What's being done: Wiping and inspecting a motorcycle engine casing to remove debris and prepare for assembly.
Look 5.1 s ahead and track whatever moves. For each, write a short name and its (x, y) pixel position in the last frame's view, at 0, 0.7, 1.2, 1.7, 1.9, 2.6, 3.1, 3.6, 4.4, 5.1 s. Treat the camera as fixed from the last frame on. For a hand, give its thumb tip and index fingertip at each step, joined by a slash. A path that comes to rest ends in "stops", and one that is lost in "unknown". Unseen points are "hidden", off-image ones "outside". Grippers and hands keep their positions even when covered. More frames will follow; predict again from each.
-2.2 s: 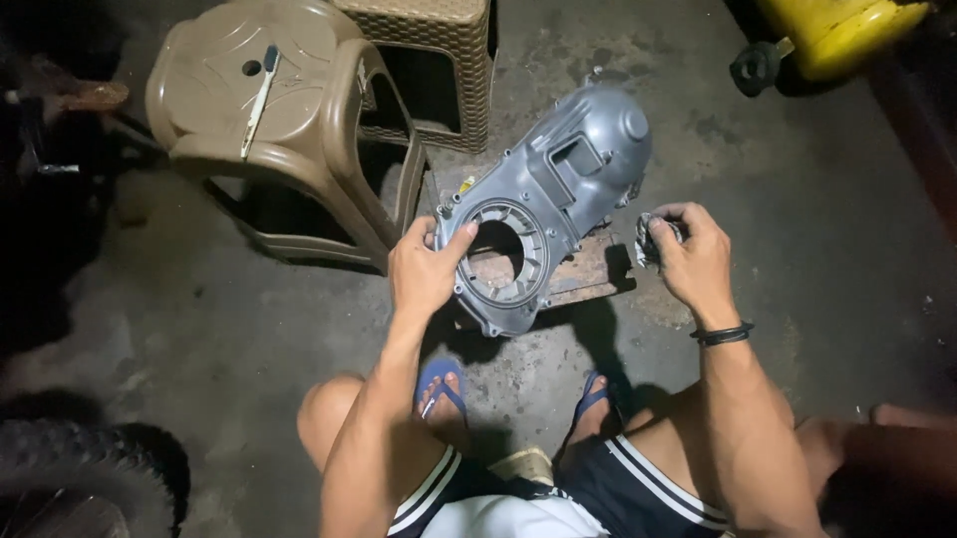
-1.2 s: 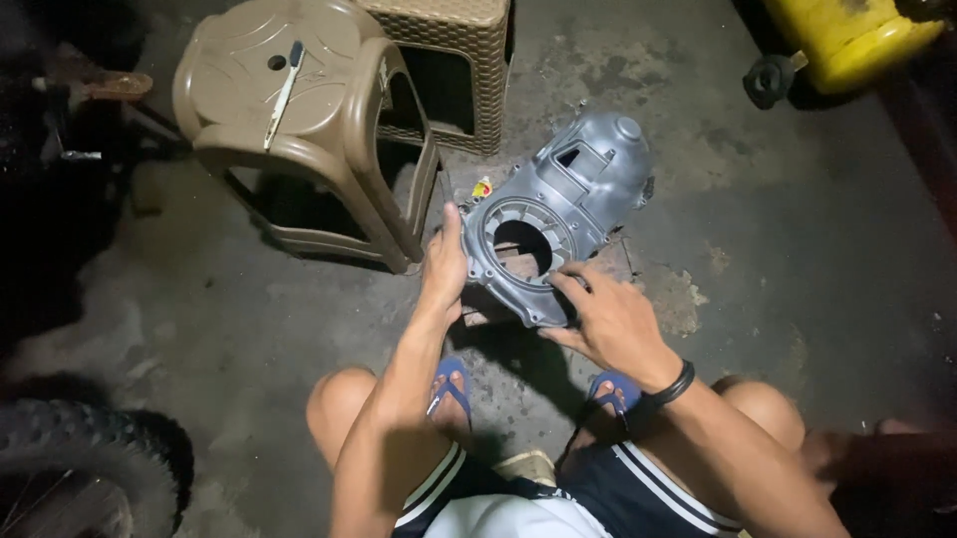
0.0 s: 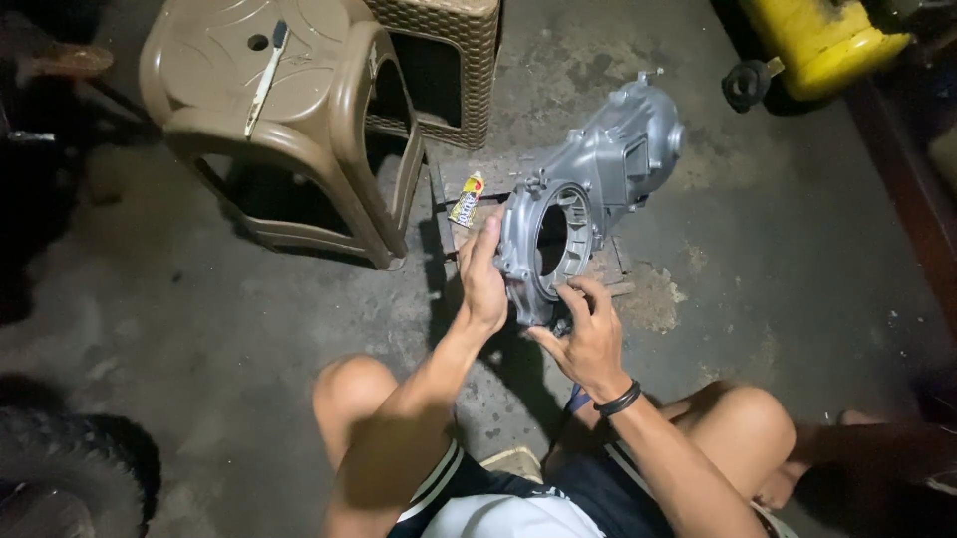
silver metal engine casing: (588, 187) (610, 189) (619, 188) (633, 189) (623, 189) (636, 194) (636, 190) (634, 190) (637, 192) (629, 187)
dirty white rag: (564, 317) (590, 307) (596, 302) (604, 304) (600, 300) (605, 317) (611, 322) (599, 331) (615, 330) (613, 321)
left hand: (496, 220)/(518, 203) (558, 239)/(559, 207) (575, 251)/(578, 218) (588, 259)/(595, 227) (583, 258)/(589, 225) (585, 262)/(595, 231) (586, 261)/(594, 229) (586, 259)/(593, 227) (596, 266)/(604, 235) (583, 256)/(589, 224)
right hand: (531, 326)/(559, 287) (584, 290)/(594, 270) (606, 276)/(608, 269) (597, 284)/(618, 283) (595, 278)/(616, 276) (592, 304)/(612, 279) (595, 309)/(601, 302) (596, 317)/(602, 303) (597, 316)/(607, 312) (594, 306)/(599, 310)

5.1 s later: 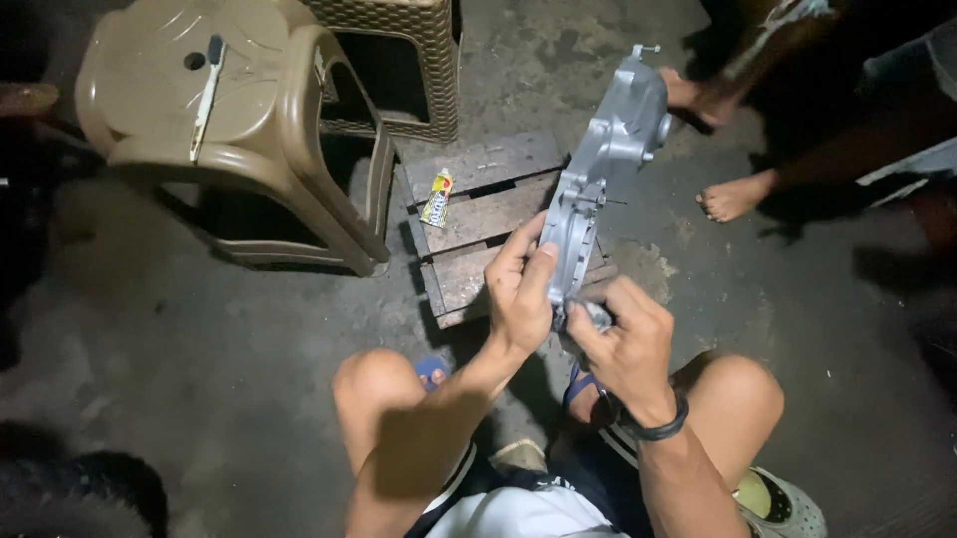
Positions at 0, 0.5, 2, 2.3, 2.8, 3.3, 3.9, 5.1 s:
silver metal engine casing: (592, 176) (591, 177) (594, 173) (593, 172) (593, 175) (578, 177) (565, 180) (574, 178)
dirty white rag: (591, 317) (583, 318) (594, 266) (596, 262) (590, 255) (564, 313) (575, 307) (589, 302)
left hand: (553, 253)/(556, 218) (549, 247)/(551, 213) (553, 255)/(558, 221) (558, 253)/(562, 217) (555, 255)/(557, 221) (529, 243)/(531, 211) (500, 237)/(500, 208) (529, 240)/(527, 208)
right hand: (570, 303)/(575, 306) (565, 307)/(575, 310) (577, 248)/(596, 267) (577, 243)/(598, 264) (572, 233)/(596, 257) (550, 302)/(559, 307) (559, 294)/(567, 288) (569, 290)/(577, 284)

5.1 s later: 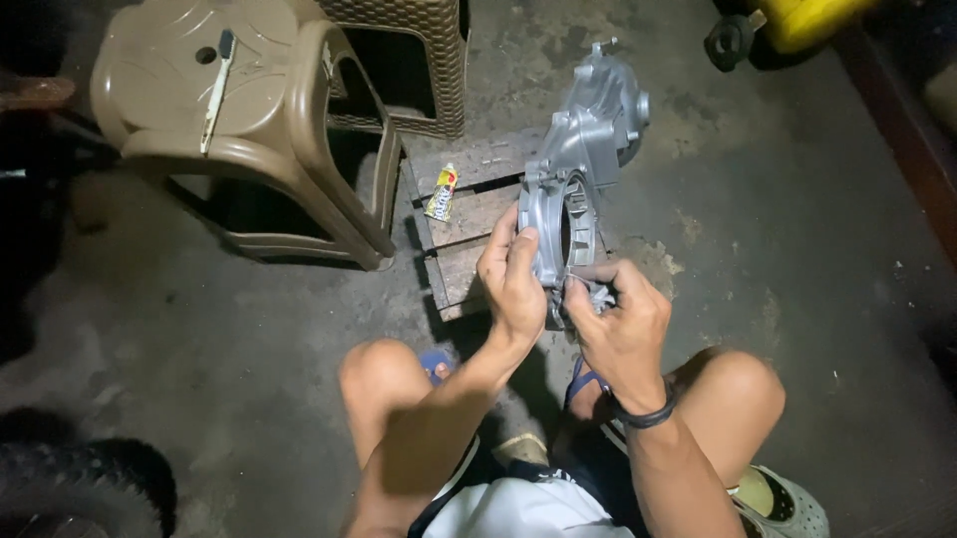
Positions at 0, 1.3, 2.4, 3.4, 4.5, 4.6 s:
left hand: (534, 234)/(532, 203) (542, 243)/(543, 210) (544, 247)/(543, 215) (551, 250)/(552, 216) (537, 243)/(538, 210) (539, 243)/(540, 210)

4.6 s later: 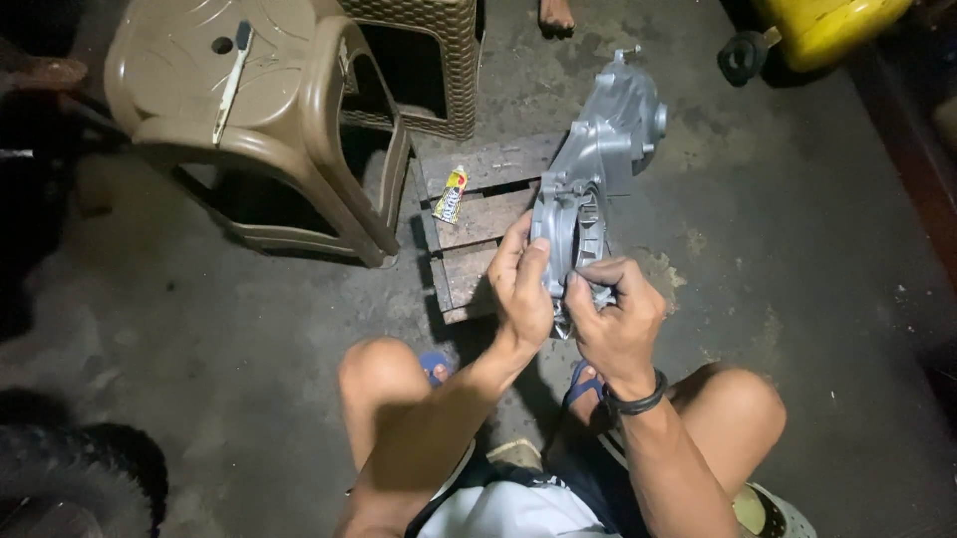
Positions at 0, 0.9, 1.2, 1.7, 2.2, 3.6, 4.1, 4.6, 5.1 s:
silver metal engine casing: (591, 178) (597, 173) (601, 172) (602, 174) (610, 176) (593, 176) (587, 171) (569, 189) (560, 189)
dirty white rag: (592, 299) (609, 284) (577, 280) hidden hidden hidden hidden (596, 310) (582, 285)
left hand: (545, 244)/(547, 211) (552, 245)/(560, 216) (555, 246)/(565, 215) (549, 246)/(563, 216) (558, 240)/(574, 212) (543, 223)/(557, 196) (540, 216)/(555, 193) (534, 232)/(540, 209) (522, 226)/(525, 210)
right hand: (578, 274)/(585, 276) (604, 273)/(609, 253) (570, 276)/(574, 258) (572, 308)/(572, 291) (583, 303)/(581, 301) (575, 294)/(564, 288) (592, 294)/(590, 285) (567, 289)/(581, 266) (559, 265)/(565, 258)

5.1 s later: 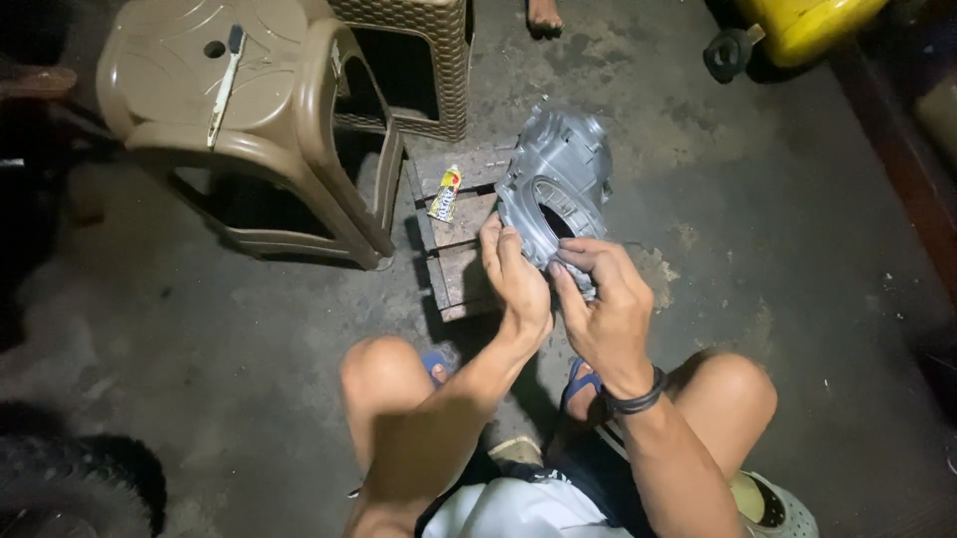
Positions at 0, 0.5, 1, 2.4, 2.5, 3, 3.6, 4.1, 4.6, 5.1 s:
silver metal engine casing: (555, 190) (552, 190) (552, 189) (537, 207) (540, 205) (534, 213) (498, 224) stops
dirty white rag: (577, 281) (575, 285) (561, 264) (618, 255) (630, 262) (649, 248) (648, 258) (552, 143) (553, 150) (541, 142)
left hand: (519, 226)/(521, 211) (512, 226)/(516, 208) (503, 225)/(508, 214) (471, 235)/(480, 231) (454, 240)/(469, 239) (458, 270)/(443, 269) (402, 281)/(383, 270) (412, 279)/(396, 284) stops
right hand: (555, 262)/(561, 255) (561, 261)/(563, 258) (539, 249)/(546, 247) (632, 213)/(630, 217) (646, 217)/(637, 226) (668, 227)/(656, 211) (662, 239)/(662, 221) (560, 134)/(552, 126) (573, 147)/(578, 150) (554, 132)/(561, 139)

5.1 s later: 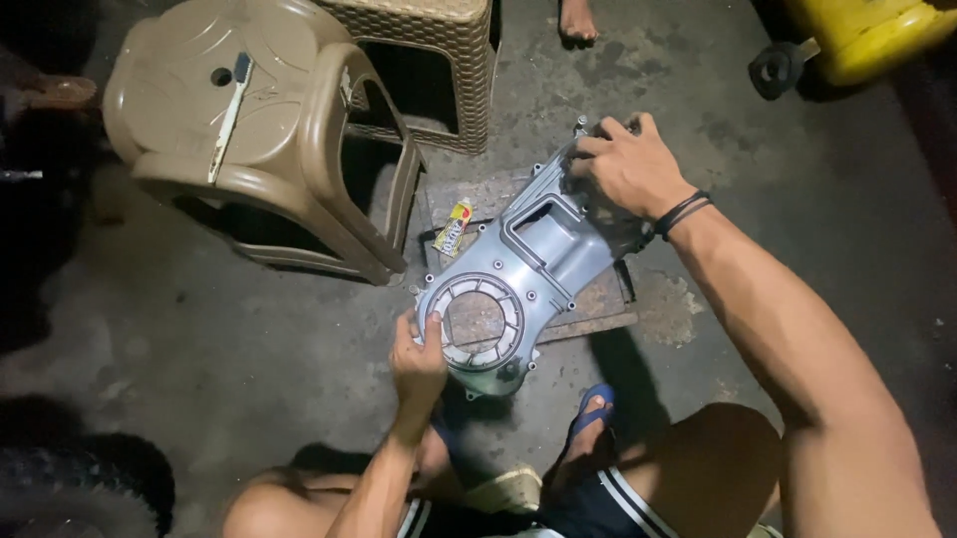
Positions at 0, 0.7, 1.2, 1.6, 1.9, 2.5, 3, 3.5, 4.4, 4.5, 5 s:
dirty white rag: (580, 176) (569, 174) hidden hidden hidden (590, 174) (592, 145) (590, 135) (598, 142) (592, 170) (702, 239)
right hand: (595, 168)/(602, 175) (578, 165)/(581, 174) (562, 151)/(571, 150) (577, 155)/(585, 161) (564, 152)/(570, 151) (605, 168)/(597, 170) (588, 144)/(604, 139) (590, 132)/(609, 126) (595, 140)/(605, 130) (589, 174)/(596, 163) (745, 202)/(742, 192)

